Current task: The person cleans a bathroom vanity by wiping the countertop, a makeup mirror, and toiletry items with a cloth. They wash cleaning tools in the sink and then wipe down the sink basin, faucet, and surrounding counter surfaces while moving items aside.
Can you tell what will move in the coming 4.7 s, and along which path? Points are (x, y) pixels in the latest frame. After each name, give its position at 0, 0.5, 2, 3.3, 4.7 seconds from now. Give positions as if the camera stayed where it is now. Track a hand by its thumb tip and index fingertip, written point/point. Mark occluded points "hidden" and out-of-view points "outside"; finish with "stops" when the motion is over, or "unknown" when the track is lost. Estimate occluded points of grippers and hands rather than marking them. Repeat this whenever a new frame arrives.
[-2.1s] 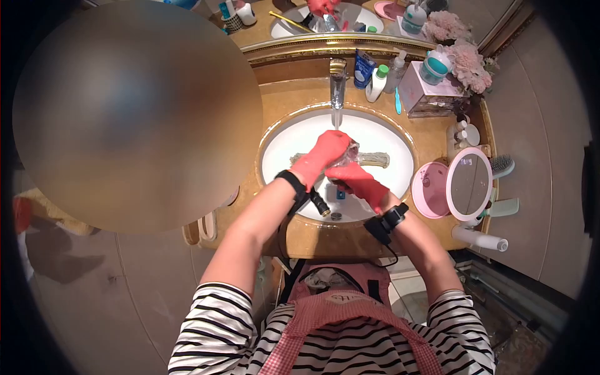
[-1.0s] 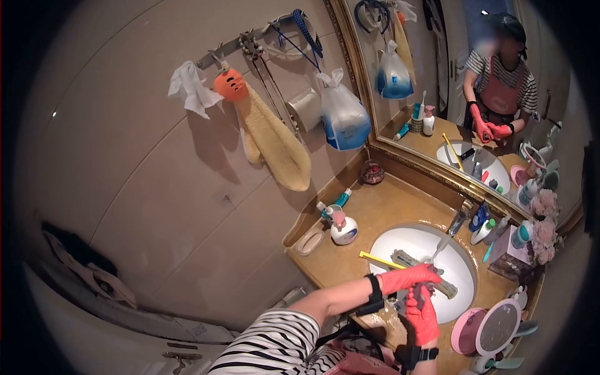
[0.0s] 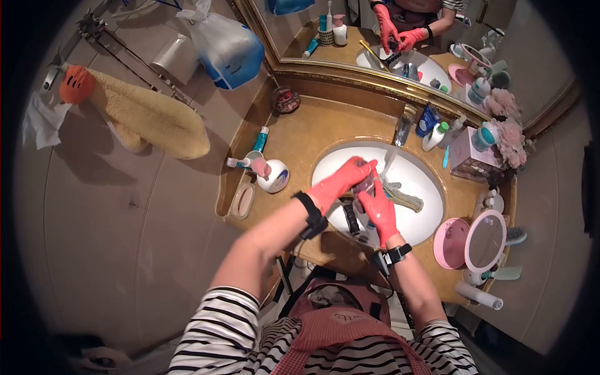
purple cleaning cloth: (364, 184) (357, 116) (352, 134) (389, 94) (319, 128)
left hand: (373, 159)/(366, 163) (291, 108)/(287, 94) unknown
right hand: (361, 188)/(371, 167) (353, 120)/(367, 104) (361, 134)/(358, 125) (385, 95)/(398, 97) (321, 139)/(316, 131)

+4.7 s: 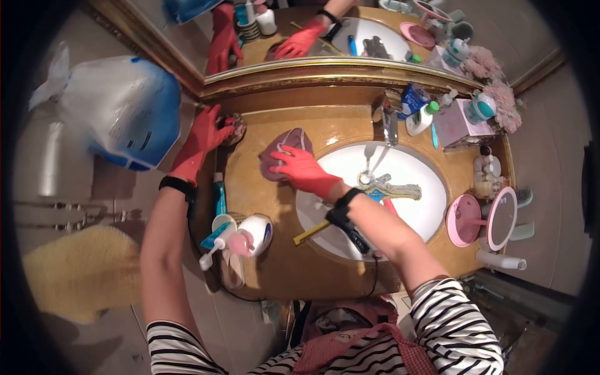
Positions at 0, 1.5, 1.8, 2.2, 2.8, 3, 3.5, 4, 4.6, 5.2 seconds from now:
purple cleaning cloth: (284, 152) (416, 245) (434, 248) (437, 259) stops
white soap bottle with pink pump: (252, 234) (264, 111) (267, 114) (260, 112) stops
houndstooth cup: (225, 227) (225, 227) (225, 227) (225, 227) (225, 227) (225, 227) (266, 240) (267, 236) (259, 235) (276, 230)
teal toothpaste tube: (215, 236) (215, 236) (215, 236) (215, 236) (215, 236) (215, 236) (215, 236) (293, 233) (274, 228) (286, 219)
white electric toothbrush: (214, 251) (214, 251) (214, 251) (214, 251) (214, 251) (214, 251) (214, 251) (214, 251) (290, 268) (307, 184)
left hand: (233, 125)/(218, 100) (260, 103)/(257, 101) (281, 105)/(290, 95) (476, 238)/(469, 214) (487, 231)/(487, 213) (482, 239)/(485, 216) (260, 251)/(276, 230) (260, 248)/(267, 229) (264, 247)/(243, 226) (285, 238)/(266, 216)
right hand: (291, 164)/(281, 156) (435, 258)/(431, 250) (447, 265)/(445, 254) (475, 247)/(477, 241) (472, 236)/(476, 224) (467, 230)/(470, 219) (375, 280)/(373, 260) (313, 264)/(311, 258) (308, 272)/(299, 247) (294, 239)/(288, 226)

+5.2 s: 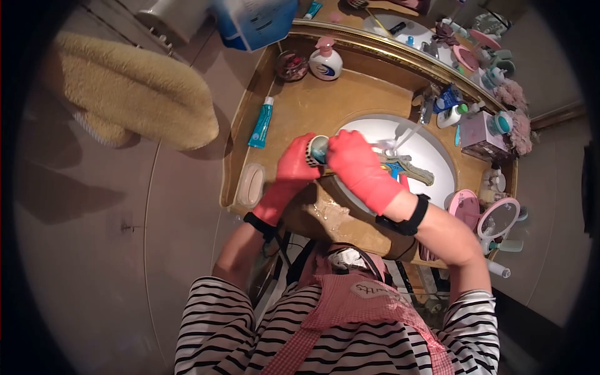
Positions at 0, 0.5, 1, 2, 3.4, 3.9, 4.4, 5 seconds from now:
purple cleaning cloth: (427, 252) (427, 252) (427, 252) (427, 252) (448, 219) (435, 197) (454, 215) (453, 234)
houndstooth cup: (316, 151) (359, 79) stops
teal toothpaste tube: (321, 153) (365, 80) (370, 72) stops
white electric toothbrush: (354, 124) (382, 73) (378, 55) (384, 56) stops
pink makeup mirror with stand: (498, 218) (498, 218) (498, 218) (497, 212) (423, 190) (413, 175) (408, 179) (331, 165)
white drying cloth: (346, 259) (346, 259) (346, 259) (346, 259) (346, 259) (346, 259) (346, 259) (340, 274)
left hand: (323, 158)/(314, 134) (372, 90)/(356, 72) (378, 78)/(357, 66) (469, 214)/(467, 196) (427, 218)/(422, 189) (411, 201)/(413, 181) (406, 210)/(404, 187) (358, 171)/(361, 164)
right hand: (337, 154)/(335, 143) (410, 188)/(411, 169) (448, 251)/(455, 240) (494, 232)/(492, 226) (455, 234)/(465, 215) (439, 217)/(449, 197) (463, 222)/(467, 208) (372, 288)/(365, 285)

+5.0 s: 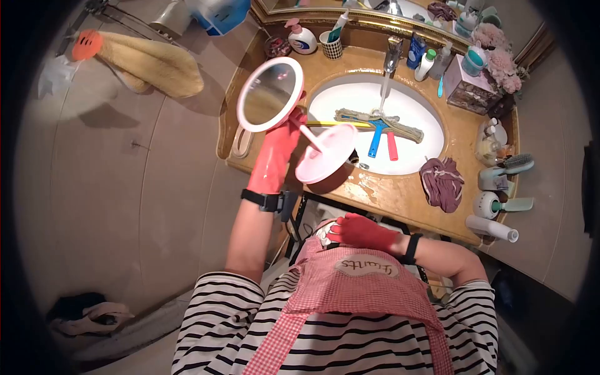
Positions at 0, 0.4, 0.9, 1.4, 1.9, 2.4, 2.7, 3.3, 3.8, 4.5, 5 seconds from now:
pink makeup mirror with stand: (271, 95) (280, 109) (292, 140) (277, 136) (264, 133) (279, 114) (320, 122) (309, 102) (323, 116) (291, 106) (257, 115)
white drying cloth: (327, 234) (323, 229) (299, 94) (259, 126) (335, 127) (260, 143) (268, 110) (284, 147) (338, 143) (320, 163) (298, 146)
left hand: (291, 95)/(298, 92) (296, 126)/(301, 120) (303, 143)/(306, 128) (304, 133)/(307, 104) (256, 138)/(273, 121) (276, 148)/(274, 132) (302, 146)/(297, 133) (290, 134)/(293, 128) (297, 136)/(278, 111) (287, 136)/(291, 115) (267, 125)/(275, 118)
right hand: (340, 234)/(334, 231) (352, 229)/(346, 198) (273, 122)/(278, 90) (239, 161)/(232, 136) (333, 114)/(343, 89) (234, 158)/(222, 129) (243, 125)/(256, 89) (289, 132)/(299, 103) (346, 125)/(357, 105) (329, 140)/(336, 113) (290, 124)/(284, 98)

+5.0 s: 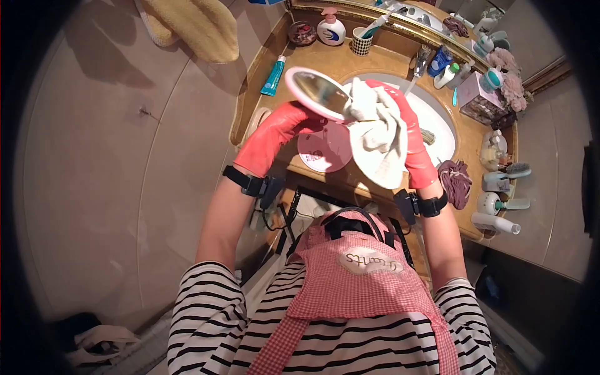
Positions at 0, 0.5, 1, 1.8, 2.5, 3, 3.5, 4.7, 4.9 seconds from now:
pink makeup mirror with stand: (321, 95) (318, 90) (340, 101) (354, 94) (356, 96) (352, 103) (320, 103) (313, 92) (310, 96)
white drying cloth: (378, 134) (368, 122) (366, 148) (376, 143) (374, 147) (373, 142) (357, 120) (306, 89) (320, 110)
left hand: (323, 108)/(326, 102) (326, 110)/(322, 87) (327, 142)/(318, 127) (326, 135)/(327, 129) (331, 135)/(330, 134) (330, 139)/(338, 128) (321, 132)/(316, 111) (299, 117)/(291, 99) (295, 118)/(284, 100)
right hand: (376, 111)/(372, 83) (362, 96)/(353, 92) (367, 115)/(359, 114) (376, 108)/(369, 110) (376, 109)/(373, 119) (371, 116)/(364, 125) (356, 105)/(348, 105) (318, 93)/(310, 64) (326, 118)/(324, 91)

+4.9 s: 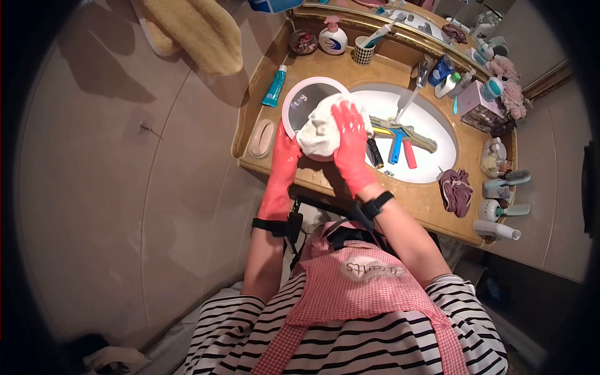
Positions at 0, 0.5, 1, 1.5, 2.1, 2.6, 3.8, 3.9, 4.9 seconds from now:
white drying cloth: (327, 126) (317, 112) (329, 126) (328, 117) (337, 131) (320, 110) (324, 99) (337, 106) (353, 237)
left hand: (301, 133)/(290, 114) (306, 141)/(298, 123) (302, 137)/(290, 116) (301, 131)/(288, 109) (300, 132)/(286, 112) (304, 134)/(294, 112) (298, 134)/(284, 114) (297, 133)/(283, 114) (290, 129)/(278, 104)
right hand: (333, 133)/(331, 106) (302, 138)/(292, 108) (326, 151)/(312, 128) (320, 145)/(304, 122) (336, 144)/(321, 124) (309, 145)/(298, 122) (316, 101)/(314, 82) (322, 105)/(321, 88) (359, 246)/(355, 242)

